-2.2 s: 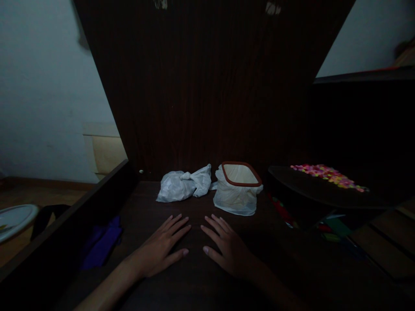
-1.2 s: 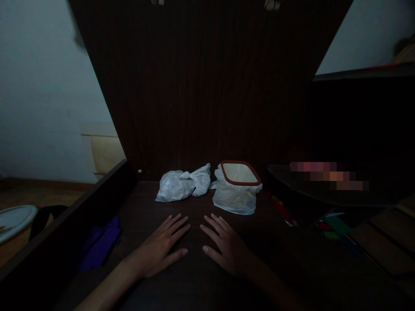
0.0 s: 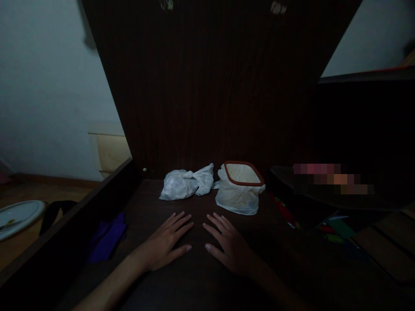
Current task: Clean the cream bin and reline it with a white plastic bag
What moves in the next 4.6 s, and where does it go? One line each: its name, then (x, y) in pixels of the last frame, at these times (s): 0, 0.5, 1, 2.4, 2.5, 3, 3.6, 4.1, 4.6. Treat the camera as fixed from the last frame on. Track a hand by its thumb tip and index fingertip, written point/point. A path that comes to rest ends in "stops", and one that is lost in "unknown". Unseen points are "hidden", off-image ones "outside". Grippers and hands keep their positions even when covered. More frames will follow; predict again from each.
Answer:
cream plastic bin: (239, 187) (239, 187) (235, 189) (189, 228) (189, 229) (193, 229) (189, 227) (186, 230) (185, 229)
red-brown bin rim ring: (243, 173) (243, 173) (240, 173) (181, 222) (180, 220) (202, 166) (246, 206) (250, 211) (250, 211)
white plastic liner bag: (238, 195) (238, 195) (232, 196) (188, 242) (188, 243) (196, 241) (192, 240) (189, 242) (186, 241)
left hand: (189, 249)/(195, 225) (189, 249)/(195, 225) (189, 249)/(194, 226) (188, 254)/(175, 202) (188, 256)/(175, 202) (186, 255)/(175, 201) (179, 256)/(179, 221) (175, 257)/(168, 198) (144, 232)/(163, 194)
right hand: (208, 246)/(202, 226) (208, 247)/(202, 229) (239, 185)/(236, 180) (182, 242)/(179, 248) (184, 237)/(182, 241) (217, 178)/(214, 178) (235, 212)/(233, 213) (233, 223)/(226, 210) (220, 223)/(221, 237)

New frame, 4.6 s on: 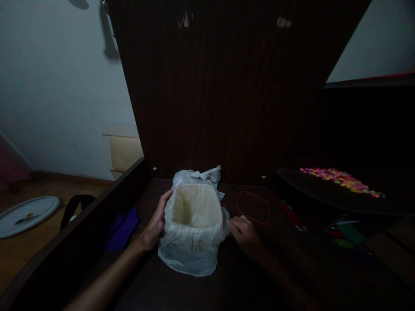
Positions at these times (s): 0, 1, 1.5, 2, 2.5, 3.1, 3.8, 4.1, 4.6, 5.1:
white plastic liner bag: (194, 237) (197, 234) (194, 236) (200, 230) (210, 220) (206, 212) (208, 210) (207, 208) (203, 197) (201, 176)
left hand: (160, 222)/(174, 190) (175, 227)/(177, 224) (174, 227)/(166, 242) (159, 279)/(162, 270) (171, 275)/(166, 266) (211, 282)/(205, 259) (179, 244)/(154, 219) (175, 235)/(161, 213) (154, 210)/(157, 210) (148, 176)/(148, 179)
right hand: (227, 221)/(227, 234) (227, 227)/(228, 207) (233, 220)/(235, 228) (226, 230)/(222, 222) (227, 220)/(233, 205) (207, 217)/(220, 175) (217, 212)/(220, 187) (221, 205)/(218, 185) (228, 209)/(224, 172) (239, 161)/(235, 155)

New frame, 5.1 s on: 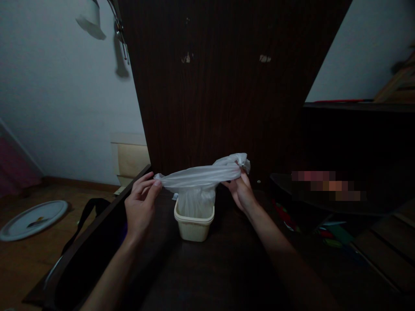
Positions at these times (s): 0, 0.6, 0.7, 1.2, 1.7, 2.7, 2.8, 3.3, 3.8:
white plastic liner bag: (201, 181) (206, 186) (206, 187) (199, 199) (195, 190) (194, 178) (197, 176) (219, 173) (236, 184)
left hand: (160, 182)/(159, 184) (156, 177)/(152, 187) (160, 175)/(155, 184) (175, 187)/(175, 194) (174, 176)/(173, 162) (180, 163)/(187, 148) (189, 164)/(194, 148) (198, 178)/(192, 169) (215, 194)/(230, 159)
right hand: (231, 170)/(229, 164) (246, 169)/(239, 164) (243, 170)/(238, 169) (230, 175)/(223, 182) (218, 162)/(210, 166) (194, 205)/(198, 152) (192, 192)/(197, 151) (238, 153)/(235, 152) unknown

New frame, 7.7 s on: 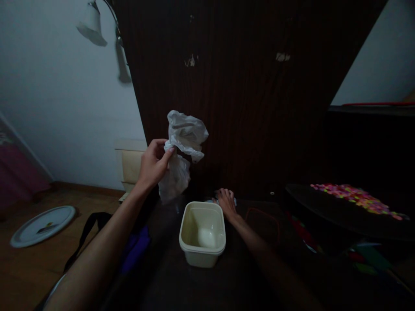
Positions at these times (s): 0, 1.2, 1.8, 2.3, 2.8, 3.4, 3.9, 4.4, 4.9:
white plastic liner bag: (224, 202) hidden hidden hidden (236, 203) (236, 203) (236, 203) hidden hidden
knotted white plastic bag: (180, 155) (209, 203) (208, 208) (207, 207) (206, 207) (204, 208) (204, 207) (211, 210) (215, 207)
left hand: (175, 149)/(170, 145) (199, 207)/(201, 201) (203, 216)/(206, 207) (203, 215)/(204, 201) (202, 213)/(208, 204) (199, 211)/(199, 215) (199, 209)/(199, 205) (207, 218)/(208, 202) (206, 219)/(211, 209)
right hand: (214, 198)/(213, 194) (211, 228)/(206, 219) (215, 196)/(208, 188) (214, 214)/(207, 203) (208, 212)/(205, 205) (208, 212)/(201, 203) (208, 209)/(204, 203) (210, 207)/(214, 200) (219, 200)/(223, 197)

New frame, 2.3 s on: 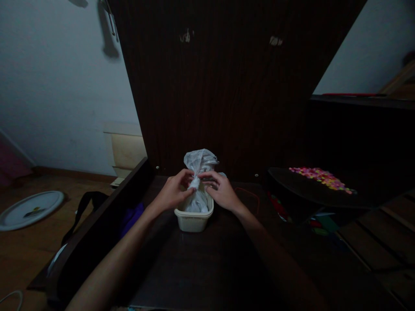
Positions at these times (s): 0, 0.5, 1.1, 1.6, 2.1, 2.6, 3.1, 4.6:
left hand: (194, 189)/(196, 177) (193, 186)/(199, 179) (191, 185)/(191, 188) (191, 184)/(191, 180) (198, 191)/(199, 178) (197, 192)/(201, 182) (191, 189)/(191, 186) (195, 186)/(199, 185)
right hand: (204, 187)/(198, 178) (199, 186)/(196, 180) (199, 186)/(193, 178) (199, 183)/(195, 179) (201, 182)/(205, 176) (209, 176)/(212, 174) (215, 175)/(222, 175) (201, 187)/(194, 189)

